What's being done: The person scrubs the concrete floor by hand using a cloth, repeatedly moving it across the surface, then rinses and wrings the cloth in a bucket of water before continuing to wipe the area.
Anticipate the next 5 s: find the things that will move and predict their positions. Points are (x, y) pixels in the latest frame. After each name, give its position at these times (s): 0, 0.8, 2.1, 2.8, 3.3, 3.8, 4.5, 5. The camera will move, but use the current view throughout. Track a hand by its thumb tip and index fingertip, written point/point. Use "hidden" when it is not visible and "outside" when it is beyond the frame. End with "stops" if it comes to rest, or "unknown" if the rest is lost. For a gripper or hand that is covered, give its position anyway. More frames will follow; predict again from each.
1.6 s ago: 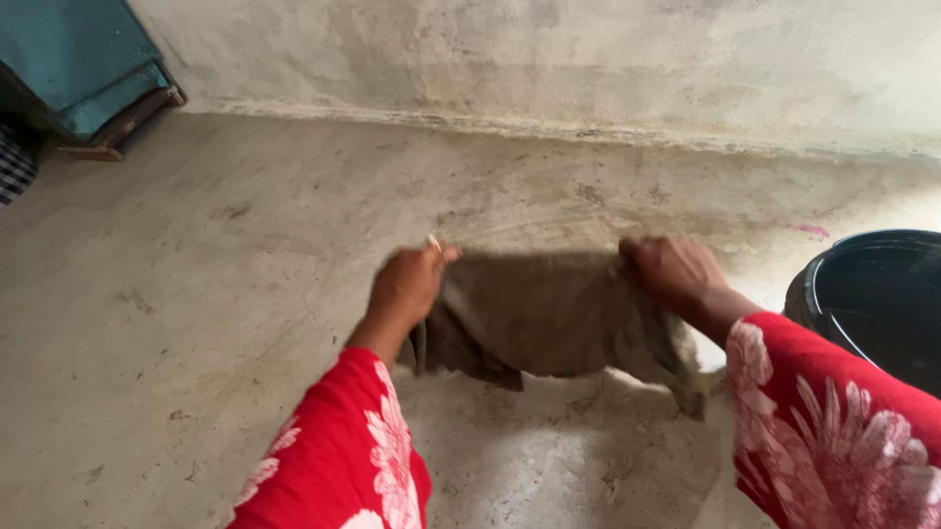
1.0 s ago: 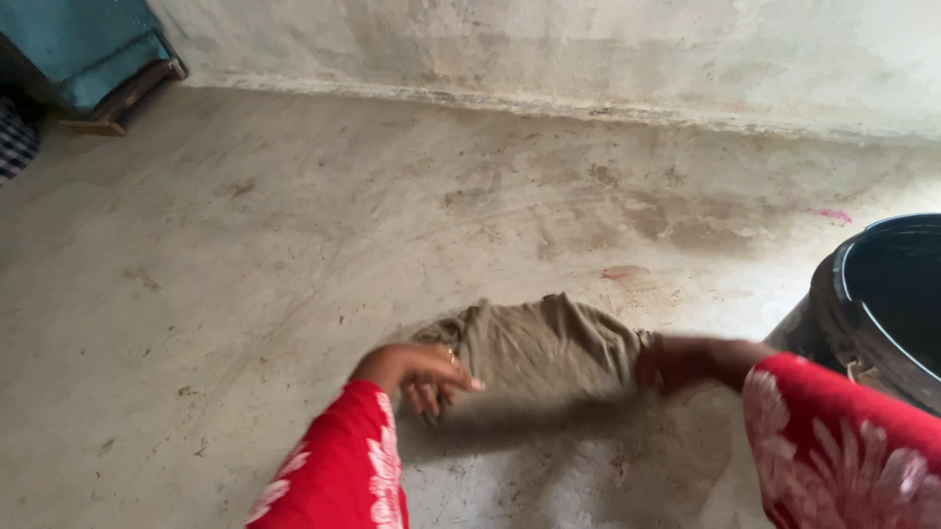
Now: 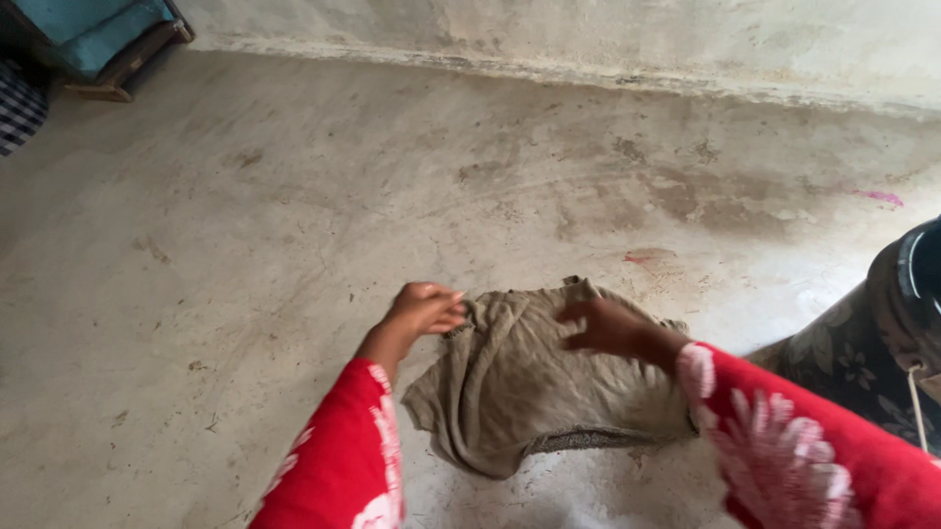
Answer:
grey-brown cleaning cloth: (537, 376) (535, 370) (531, 337) (470, 356) (411, 363) (374, 331) (402, 264) (450, 269)
left hand: (459, 295)/(459, 298) (443, 355)/(435, 354) (512, 343)/(492, 307) (460, 367)/(432, 334) (400, 377)/(363, 349) (371, 341)/(336, 320) (398, 271)/(364, 257) (450, 274)/(418, 255)
right hand: (559, 346)/(551, 315) (642, 328)/(621, 322) (548, 354)/(550, 308) (486, 385)/(477, 333) (432, 378)/(403, 349) (397, 329)/(376, 311) (419, 255)/(413, 232) (473, 266)/(476, 239)

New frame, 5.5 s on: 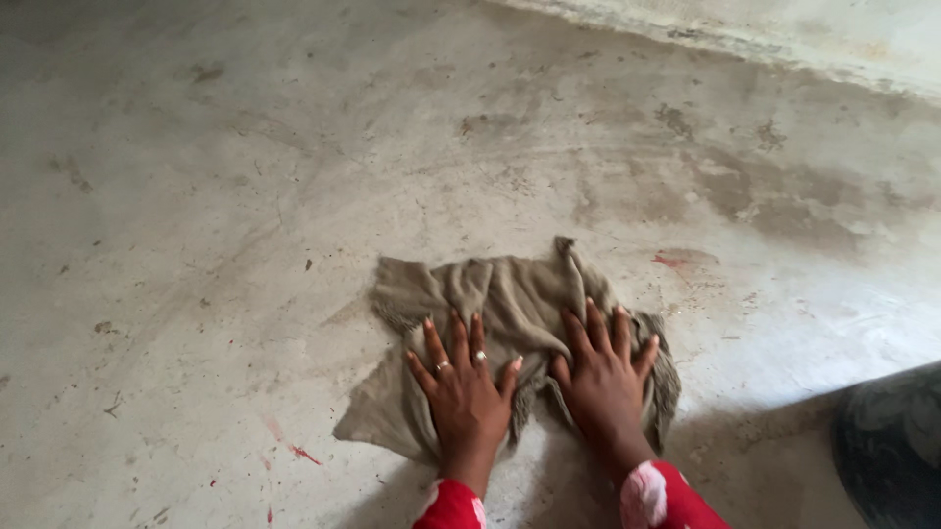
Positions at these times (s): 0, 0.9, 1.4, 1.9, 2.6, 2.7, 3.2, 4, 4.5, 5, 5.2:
grey-brown cleaning cloth: (522, 345) (630, 361) (635, 275) (642, 217) (626, 241) (617, 259) (550, 326) (515, 221) (509, 175) (510, 144) (510, 138)
left hand: (518, 358)/(475, 306) (631, 368)/(597, 307) (632, 279)/(603, 230) (637, 216)/(611, 177) (618, 244)/(596, 203) (608, 262)/(583, 220) (539, 339)/(511, 287) (509, 221)/(487, 184) (505, 177)/(482, 146) (504, 144)/(483, 118) (506, 137)/(484, 113)
right hand: (555, 357)/(571, 309) (657, 374)/(700, 337) (655, 285)/(691, 249) (658, 217)/(689, 185) (631, 254)/(654, 220) (621, 272)/(641, 237) (555, 351)/(570, 298) (525, 229)/(533, 196) (520, 185)/(525, 155) (520, 156)/(524, 129) (522, 150)/(527, 127)

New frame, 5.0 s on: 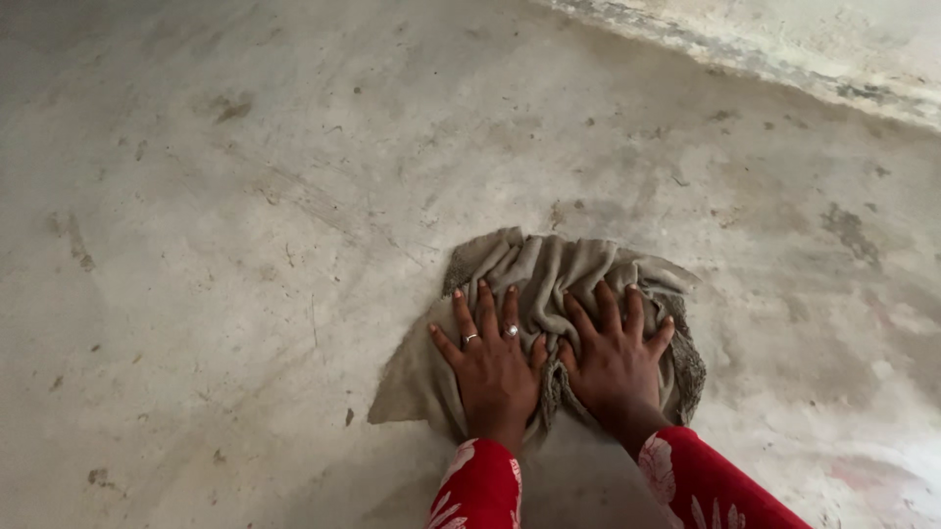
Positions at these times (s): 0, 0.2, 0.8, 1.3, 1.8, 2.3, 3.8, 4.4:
grey-brown cleaning cloth: (547, 326) (548, 309) (550, 282) (554, 265) (534, 230) (509, 198) (473, 117) (542, 214)
left hand: (539, 333)/(507, 282) (542, 317)/(509, 269) (545, 287)/(513, 244) (549, 274)/(516, 230) (532, 238)/(501, 198) (506, 208)/(467, 174) (460, 117)/(418, 88) (533, 222)/(491, 189)
right hand: (562, 343)/(568, 291) (564, 328)/(573, 282) (569, 295)/(571, 249) (571, 281)/(568, 234) (552, 246)/(545, 200) (524, 209)/(509, 165) (488, 118)/(499, 72) (563, 231)/(569, 179)

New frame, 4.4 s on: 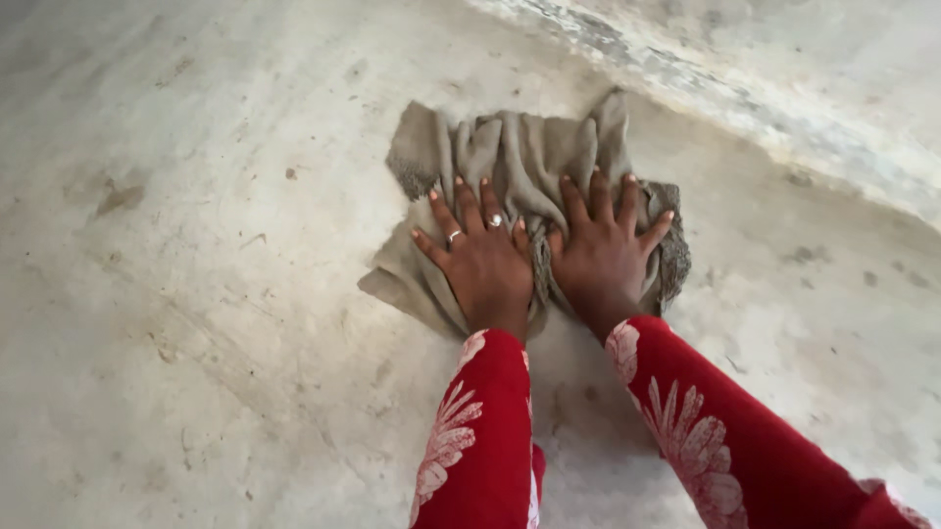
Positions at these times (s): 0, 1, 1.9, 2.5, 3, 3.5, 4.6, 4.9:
grey-brown cleaning cloth: (532, 213) (675, 315) (696, 271) (696, 250) (687, 218) (690, 220) (756, 279) (776, 305)
left hand: (520, 221)/(481, 180) (681, 328)/(655, 273) (695, 276)/(672, 223) (692, 253)/(665, 204) (683, 217)/(651, 170) (684, 218)/(654, 173) (754, 286)/(732, 234) (775, 317)/(753, 262)
right hand: (553, 235)/(568, 180) (699, 348)/(711, 297) (712, 294)/(723, 244) (712, 266)/(721, 216) (707, 231)/(714, 183) (709, 231)/(730, 185) (781, 316)/(808, 269) (797, 347)/(830, 300)

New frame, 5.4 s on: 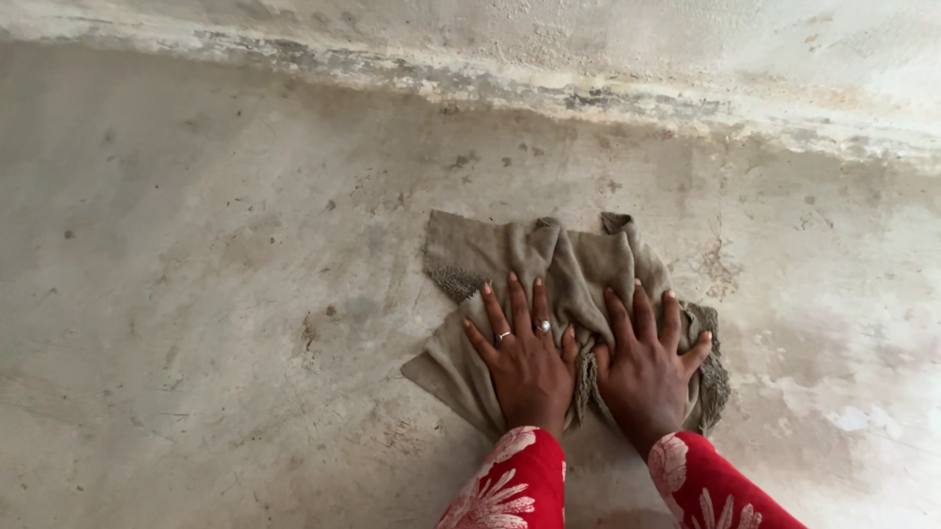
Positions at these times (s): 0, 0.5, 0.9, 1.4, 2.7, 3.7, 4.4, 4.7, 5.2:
grey-brown cleaning cloth: (568, 316) (576, 312) (567, 304) (568, 291) (561, 235) (547, 250) (428, 313) (408, 315) (403, 305)
left hand: (567, 324)/(534, 275) (573, 317)/(538, 268) (563, 308)/(530, 260) (566, 289)/(532, 245) (556, 227)/(525, 186) (539, 256)/(521, 214) (415, 310)/(382, 266) (397, 304)/(360, 263) (397, 292)/(358, 254)
right hand: (600, 346)/(615, 293) (602, 338)/(617, 286) (592, 328)/(610, 276) (598, 308)/(614, 259) (588, 244)/(605, 203) (562, 279)/(574, 232) (450, 336)/(438, 288) (434, 330)/(411, 288) (433, 319)/(411, 279)

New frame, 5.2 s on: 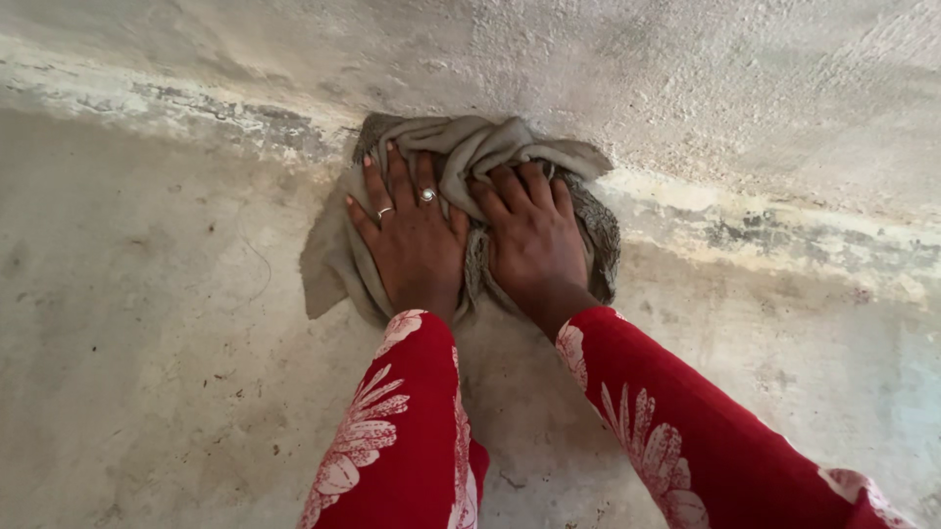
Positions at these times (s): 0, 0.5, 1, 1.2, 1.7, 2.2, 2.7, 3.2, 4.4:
grey-brown cleaning cloth: (463, 213) (474, 208) (469, 215) (467, 215) (470, 211) (490, 196) (518, 190) (525, 185) (517, 155)
left hand: (456, 202)/(419, 154) (466, 204)/(433, 152) (461, 206)/(431, 154) (458, 206)/(430, 153) (457, 200)/(426, 144) (480, 186)/(446, 136) (508, 178)/(475, 129) (515, 178)/(493, 121) (508, 160)/(488, 99)
right hand: (496, 228)/(477, 180) (504, 232)/(486, 183) (501, 240)/(483, 186) (494, 244)/(484, 192) (501, 238)/(485, 180) (521, 207)/(503, 159) (549, 203)/(532, 157) (556, 207)/(543, 156) (537, 186)/(525, 125)

